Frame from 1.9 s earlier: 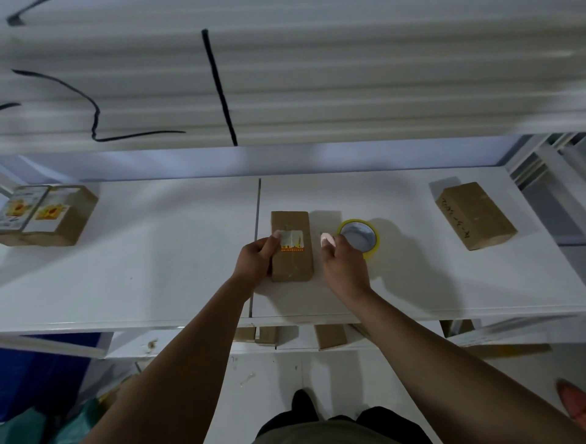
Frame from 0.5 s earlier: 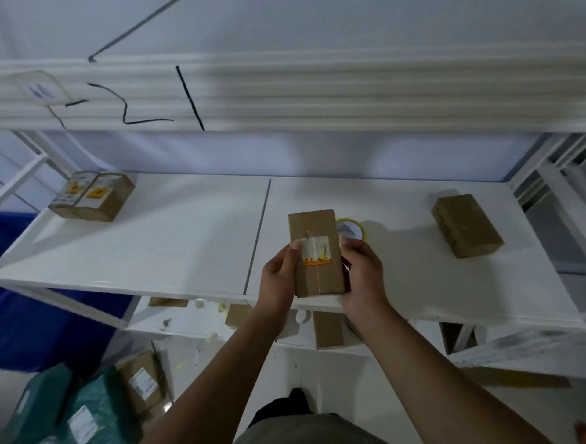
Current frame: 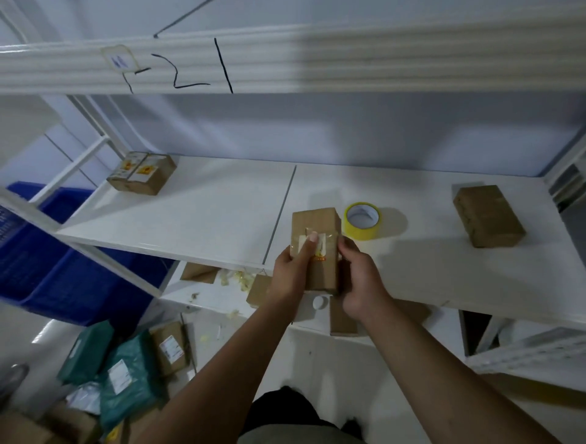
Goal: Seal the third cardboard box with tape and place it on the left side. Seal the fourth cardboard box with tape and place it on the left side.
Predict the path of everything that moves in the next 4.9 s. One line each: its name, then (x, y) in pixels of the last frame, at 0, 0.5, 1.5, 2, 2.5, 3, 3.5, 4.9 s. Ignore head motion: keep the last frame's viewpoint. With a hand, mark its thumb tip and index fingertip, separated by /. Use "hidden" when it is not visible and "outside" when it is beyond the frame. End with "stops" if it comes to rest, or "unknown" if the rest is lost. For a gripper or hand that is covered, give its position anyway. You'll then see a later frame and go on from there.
cardboard box with yellow fragile sticker: (316, 249) (292, 245) (180, 208) (149, 188) (170, 177) stops
cardboard box with white label and handwritten number: (489, 216) (489, 216) (489, 216) (489, 216) (489, 216) (489, 216) (489, 216) (415, 207)
left hand: (326, 234)/(332, 242) (264, 226)/(272, 230) (157, 223)/(158, 212) (124, 189)/(134, 190) (153, 185)/(151, 193) (168, 189)/(174, 197) (261, 210)/(269, 208) (403, 220)/(396, 203)
right hand: (330, 238)/(318, 231) (306, 234)/(297, 228) (177, 216)/(191, 200) (141, 191)/(155, 184) (166, 188)/(177, 179) (173, 190)/(187, 183) (289, 211)/(285, 202) (428, 226)/(452, 201)

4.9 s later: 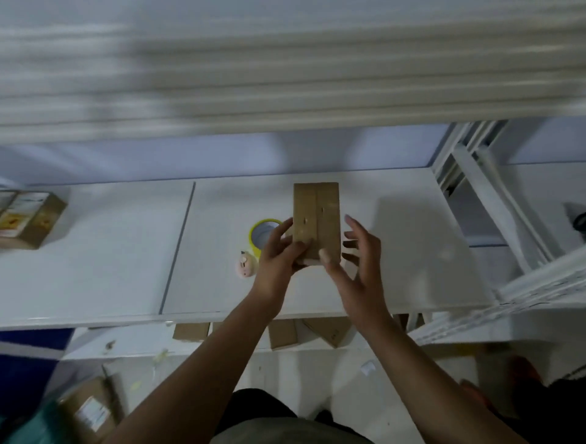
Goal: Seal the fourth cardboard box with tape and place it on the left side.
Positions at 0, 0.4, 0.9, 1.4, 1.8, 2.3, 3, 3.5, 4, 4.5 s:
cardboard box with white label and handwritten number: (317, 222) (240, 240) (194, 267) (207, 256) (207, 256) (207, 256) (207, 256) (207, 256) (207, 256) (208, 248)
yellow tape roll: (265, 238) (265, 238) (265, 238) (271, 239) (276, 238) (278, 231) (258, 252) (266, 255) stops
left hand: (302, 243)/(295, 222) (225, 239)/(222, 233) (176, 262)/(185, 261) (190, 249)/(186, 245) (250, 251)/(255, 218) (246, 227)/(251, 226) (159, 251)/(162, 248) (168, 251)/(173, 247) (176, 250)/(179, 249) (189, 251)/(192, 254)
right hand: (322, 251)/(345, 217) (243, 235)/(256, 229) (200, 251)/(212, 263) (260, 260)/(265, 240) (269, 262)/(271, 248) (272, 247)/(279, 235) (215, 232)/(255, 239) (227, 236)/(261, 240) (230, 236)/(258, 240) (232, 230)/(253, 237)

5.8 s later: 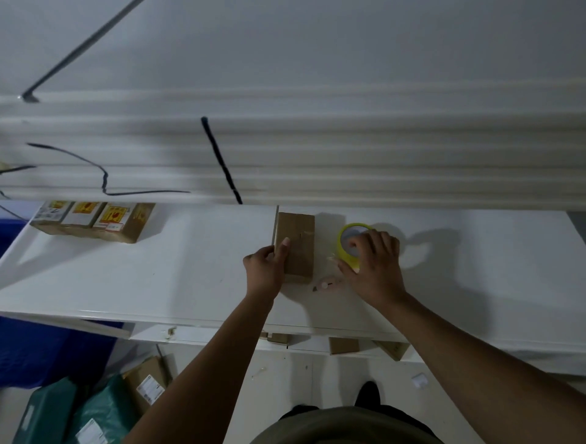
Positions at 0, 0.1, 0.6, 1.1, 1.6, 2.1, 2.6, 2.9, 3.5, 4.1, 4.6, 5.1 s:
cardboard box with white label and handwritten number: (294, 247) (294, 247) (291, 247) (289, 245) (290, 251) (285, 267) (293, 286) (289, 273) (283, 267) stops
yellow tape roll: (356, 244) (351, 242) (351, 242) (351, 242) (351, 242) (351, 242) (351, 242) (349, 243) (347, 243) (350, 240) (333, 254) (345, 263)
small pink box cutter: (331, 284) (326, 283) (334, 265) (328, 274) hidden hidden hidden (345, 278) stops
left hand: (286, 238)/(282, 251) (285, 238)/(279, 248) (283, 243)/(273, 247) (282, 240)/(274, 247) (277, 251)/(279, 250) (256, 264)/(278, 264) (282, 272)/(294, 275) (277, 255)/(284, 276) (324, 258)/(328, 218) (323, 236)/(327, 234) (246, 253)/(254, 249) (257, 261)/(258, 260)
right hand: (336, 264)/(349, 254) (331, 275)/(334, 266) (335, 259)/(345, 264) (325, 276)/(329, 279) (319, 242)/(322, 253) (318, 259)/(305, 263) (291, 267)/(300, 274) (335, 259)/(341, 252) (347, 274)/(348, 259) (352, 254)/(358, 242) (309, 257)/(339, 256) (300, 252)/(334, 253)

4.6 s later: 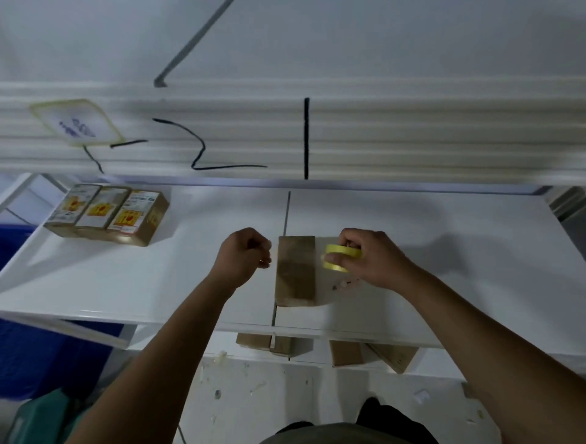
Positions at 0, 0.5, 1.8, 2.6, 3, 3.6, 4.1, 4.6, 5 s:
cardboard box with white label and handwritten number: (296, 270) (296, 270) (317, 249) (376, 275) (368, 265) (389, 273) (363, 282) (335, 267) (318, 252)
yellow tape roll: (342, 258) (348, 269) (368, 279) (485, 314) (509, 309) (512, 307) (487, 320) (442, 297) (397, 248)
left hand: (260, 255)/(269, 251) (268, 265)/(269, 264) (290, 246)/(311, 251) (353, 270)/(359, 261) (339, 256)/(354, 247) (347, 261)/(366, 259) (345, 257)/(336, 258) (313, 245)/(333, 251) (318, 246)/(306, 251)
right hand: (325, 256)/(352, 257) (312, 255)/(345, 257) (341, 245)/(378, 261) (411, 266)/(448, 284) (444, 260)/(463, 282) (420, 258)/(442, 277) (418, 271)/(445, 286) (404, 265)/(416, 279) (374, 259)/(384, 256)

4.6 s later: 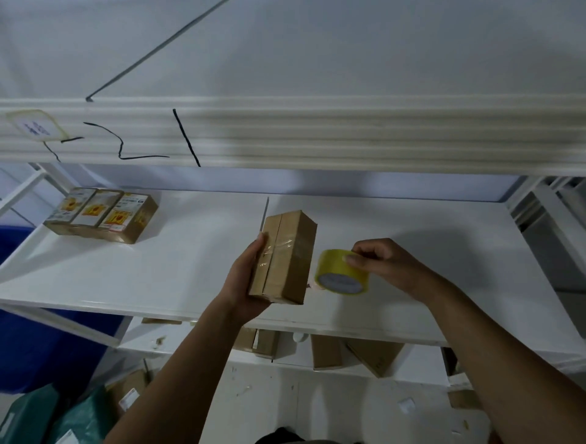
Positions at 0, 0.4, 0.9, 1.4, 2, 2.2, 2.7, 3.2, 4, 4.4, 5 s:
cardboard box with white label and handwritten number: (284, 257) (280, 249) (281, 256) (280, 257) (274, 251) (274, 250) (289, 243) (304, 254) (352, 291) (368, 306) (346, 293)
yellow tape roll: (342, 272) (343, 245) (338, 249) stops
small pink box cutter: (314, 285) (314, 285) (320, 283) (315, 261) (314, 269) (310, 273) (301, 282) stops
left hand: (267, 239)/(290, 246) (281, 243)/(273, 249) (277, 245)/(277, 256) (275, 246)/(274, 254) (266, 242)/(270, 252) (267, 244)/(269, 245) (282, 227)/(282, 231) (271, 235)/(294, 244) (346, 281)/(348, 267) (383, 316)/(336, 269) (298, 291)/(318, 283)
right hand: (345, 257)/(358, 271) (335, 256)/(344, 255) (322, 278)/(323, 276) (310, 256)/(321, 258) (307, 270)/(316, 267) (303, 253)/(314, 262) (317, 226)/(305, 228) (323, 250)/(322, 237) (358, 269)/(368, 258) (368, 288)/(379, 276) (354, 313)/(361, 280)

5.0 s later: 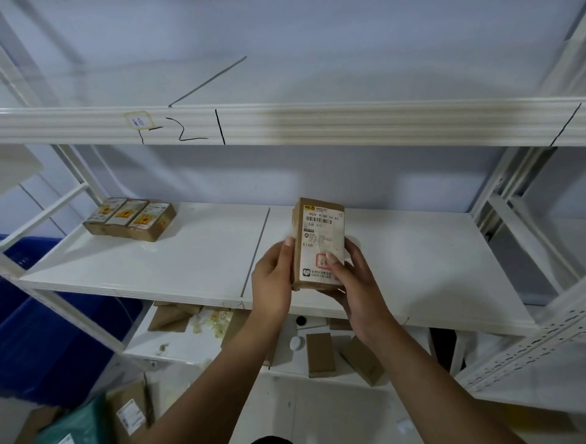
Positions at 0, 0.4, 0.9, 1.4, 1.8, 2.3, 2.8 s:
cardboard box with white label and handwritten number: (319, 244) (280, 243) (168, 243) (152, 229) (166, 216) stops
left hand: (284, 240)/(300, 241) (249, 248)/(266, 245) (155, 257)/(154, 242) (137, 240)/(139, 232) (152, 230)/(153, 220) (152, 233)/(156, 225) (153, 228)/(159, 216)
right hand: (324, 256)/(330, 236) (281, 269)/(296, 232) (169, 259)/(189, 234) (151, 239)/(169, 222) (163, 226)/(175, 216) (170, 229)/(178, 222) (173, 219)/(193, 216)

